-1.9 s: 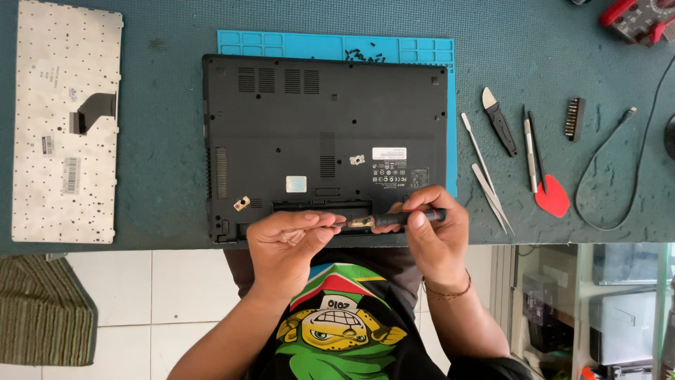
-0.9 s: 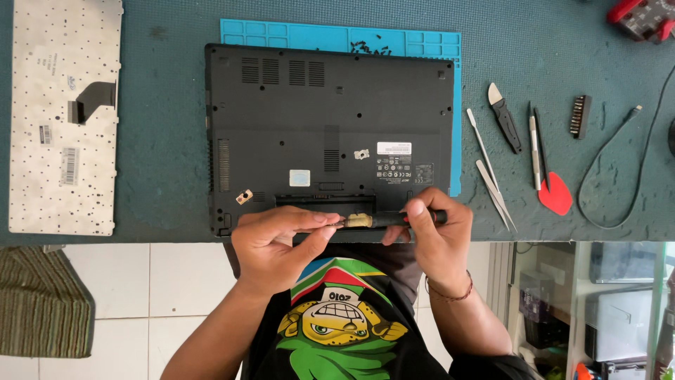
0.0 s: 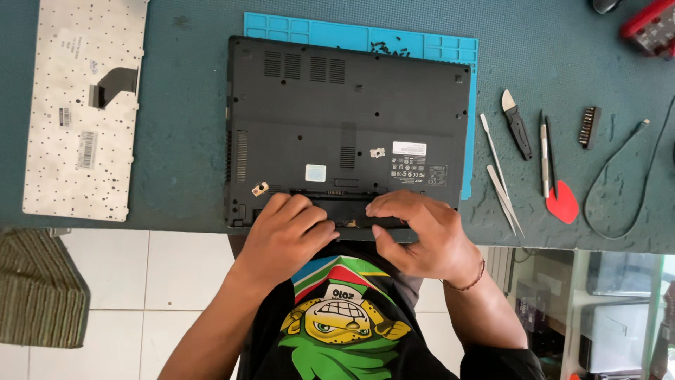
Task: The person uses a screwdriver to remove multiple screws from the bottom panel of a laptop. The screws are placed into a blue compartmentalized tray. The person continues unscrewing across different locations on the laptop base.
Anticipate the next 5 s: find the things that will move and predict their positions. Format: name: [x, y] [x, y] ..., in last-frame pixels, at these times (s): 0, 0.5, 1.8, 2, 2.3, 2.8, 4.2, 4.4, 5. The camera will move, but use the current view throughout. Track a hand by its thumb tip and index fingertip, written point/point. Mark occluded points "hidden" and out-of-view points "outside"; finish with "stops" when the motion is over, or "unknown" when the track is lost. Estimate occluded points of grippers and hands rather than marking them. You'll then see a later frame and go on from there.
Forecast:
black and red screwdriver with taped shaft: [380, 223] [370, 223] [348, 228] [348, 232] [342, 215] [340, 233] [339, 211] [338, 214] [346, 212]
left hand: [341, 223]/[327, 230] [338, 220]/[321, 234] [343, 218]/[317, 236] [340, 219]/[317, 234] [337, 211]/[317, 234] [344, 219]/[319, 236] [337, 213]/[319, 233] [342, 219]/[317, 235] [340, 203]/[321, 234]
right hand: [369, 224]/[371, 210] [364, 227]/[361, 212] [339, 231]/[347, 221] [366, 233]/[337, 217] [331, 217]/[341, 207] [345, 236]/[351, 234] [333, 214]/[347, 209] [326, 223]/[361, 226] [339, 217]/[374, 219]

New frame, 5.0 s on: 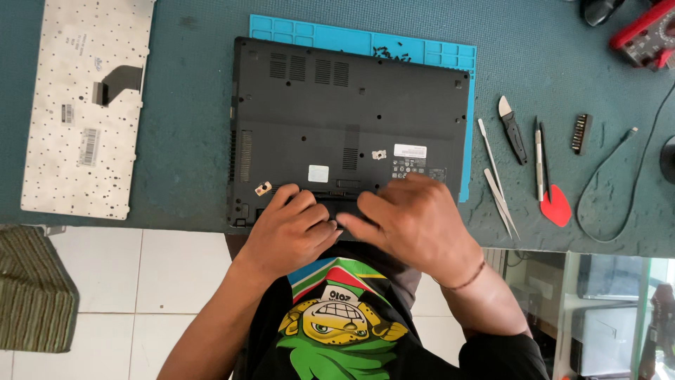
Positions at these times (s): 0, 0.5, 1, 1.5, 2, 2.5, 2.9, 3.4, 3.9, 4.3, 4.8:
black and red screwdriver with taped shaft: [350, 211] [342, 233] [346, 233] [370, 225] [410, 202] [398, 208] [398, 206] [392, 205] [398, 203] [392, 206] [356, 199]
left hand: [344, 202]/[324, 233] [342, 221]/[318, 236] [342, 218]/[318, 236] [345, 218]/[324, 232] [346, 220]/[329, 231] [357, 224]/[356, 210] [357, 212]/[364, 209] [347, 206]/[351, 207] [321, 198]/[331, 198] [328, 217]/[325, 211] [296, 207]/[290, 204]
right hand: [344, 216]/[377, 218] [347, 229]/[355, 234] [350, 235]/[363, 233] [363, 229]/[369, 222] [418, 202]/[419, 196] [404, 202]/[404, 202] [403, 199]/[401, 200] [401, 198]/[396, 199] [420, 198]/[412, 197] [419, 201]/[411, 198] [371, 197]/[370, 193]

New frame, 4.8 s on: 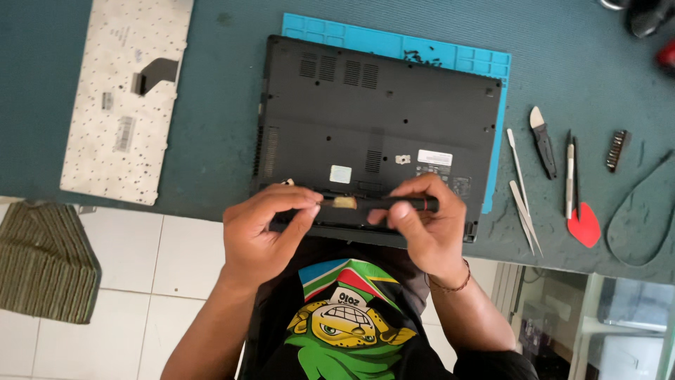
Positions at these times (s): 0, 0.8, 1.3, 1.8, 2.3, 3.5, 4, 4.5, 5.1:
black and red screwdriver with taped shaft: [380, 203] [348, 218] [333, 225] [310, 232] hidden [309, 231] stops
left hand: [319, 206]/[314, 203] [323, 227]/[317, 202] [324, 229]/[318, 202] [319, 228]/[315, 201] stops
right hand: [394, 201]/[393, 197] [345, 224]/[341, 201] [331, 227]/[317, 211] [309, 235]/[303, 223] [306, 234]/[293, 226] [313, 233]/[307, 222] [315, 233]/[295, 214] [316, 235]/[291, 209] [308, 235]/[309, 224]

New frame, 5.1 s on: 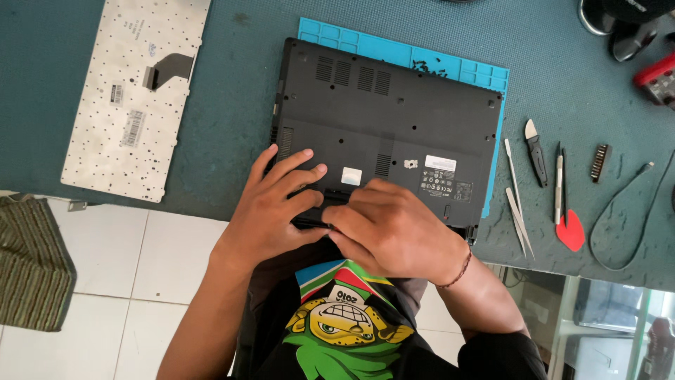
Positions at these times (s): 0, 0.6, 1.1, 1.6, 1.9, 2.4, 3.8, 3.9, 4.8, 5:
black and red screwdriver with taped shaft: [332, 228] [335, 225] [337, 223] [342, 227] [335, 237] [335, 227] hidden hidden [413, 200] [414, 203]
left hand: [330, 224]/[318, 205] [336, 221]/[318, 205] [331, 223]/[317, 206] [332, 227]/[319, 207] [328, 219]/[318, 205] [332, 224]/[318, 206] [330, 223]/[317, 207] [331, 225]/[317, 207] [365, 217]/[367, 204] [369, 214]/[372, 207]
right hand: [330, 233]/[328, 222] [317, 225]/[335, 224] [330, 232]/[352, 228] [326, 232]/[352, 226] [334, 238]/[328, 226] [334, 233]/[344, 229] [330, 229]/[348, 242] [327, 233]/[353, 241] [430, 193]/[429, 190] [433, 190]/[430, 203]

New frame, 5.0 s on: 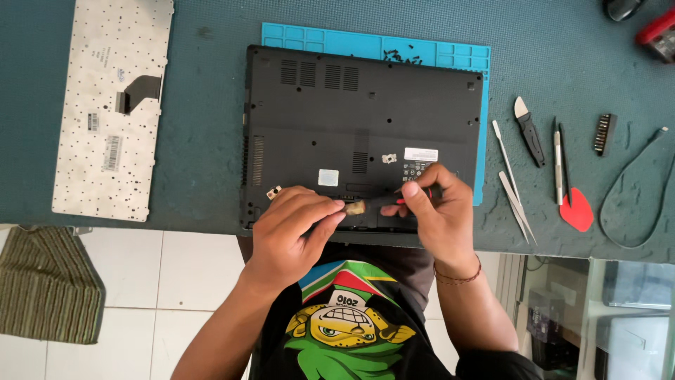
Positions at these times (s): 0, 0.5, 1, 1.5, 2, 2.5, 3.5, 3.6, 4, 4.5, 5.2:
black and red screwdriver with taped shaft: [388, 199] [389, 207] [383, 212] [388, 212] [384, 217] [373, 216] [348, 202] [334, 205] [286, 218] [276, 222] [259, 240]
left hand: [340, 215]/[343, 208] [347, 217]/[347, 206] [336, 210]/[342, 209] [330, 213]/[329, 207] [324, 216]/[323, 208] [316, 214]/[314, 207] [224, 221]/[254, 197] [271, 227]/[264, 197] [292, 232]/[277, 188] [294, 235]/[276, 187] [293, 226]/[273, 185]
right hand: [407, 184]/[407, 197] [386, 206]/[394, 197] [382, 210]/[389, 204] [404, 211]/[408, 209] [396, 217]/[406, 215] [392, 216]/[388, 217] [346, 210]/[367, 180] [332, 214]/[353, 178] [286, 225]/[278, 189] [277, 229]/[262, 198] [244, 247]/[217, 252]

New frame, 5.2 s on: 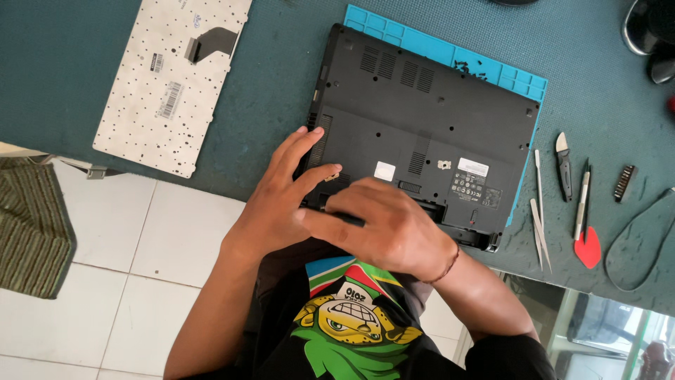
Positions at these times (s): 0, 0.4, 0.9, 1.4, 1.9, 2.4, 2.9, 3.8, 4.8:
black and red screwdriver with taped shaft: [346, 217] [344, 213] [344, 210] [342, 213] [344, 217] hidden hidden hidden [461, 172]
left hand: [344, 211]/[339, 166] [337, 208]/[338, 168] [339, 205]/[337, 166] [338, 202]/[337, 170] [331, 188]/[334, 166] [337, 224]/[333, 158] [337, 213]/[329, 157] [336, 213]/[332, 158] [399, 183]/[398, 140]
right hand: [330, 221]/[300, 221] [327, 219]/[304, 222] [325, 224]/[307, 224] [327, 226]/[296, 222] [332, 226]/[297, 223] [341, 215]/[305, 209] [333, 218]/[300, 221] [345, 220]/[316, 210] [441, 165]/[463, 143]

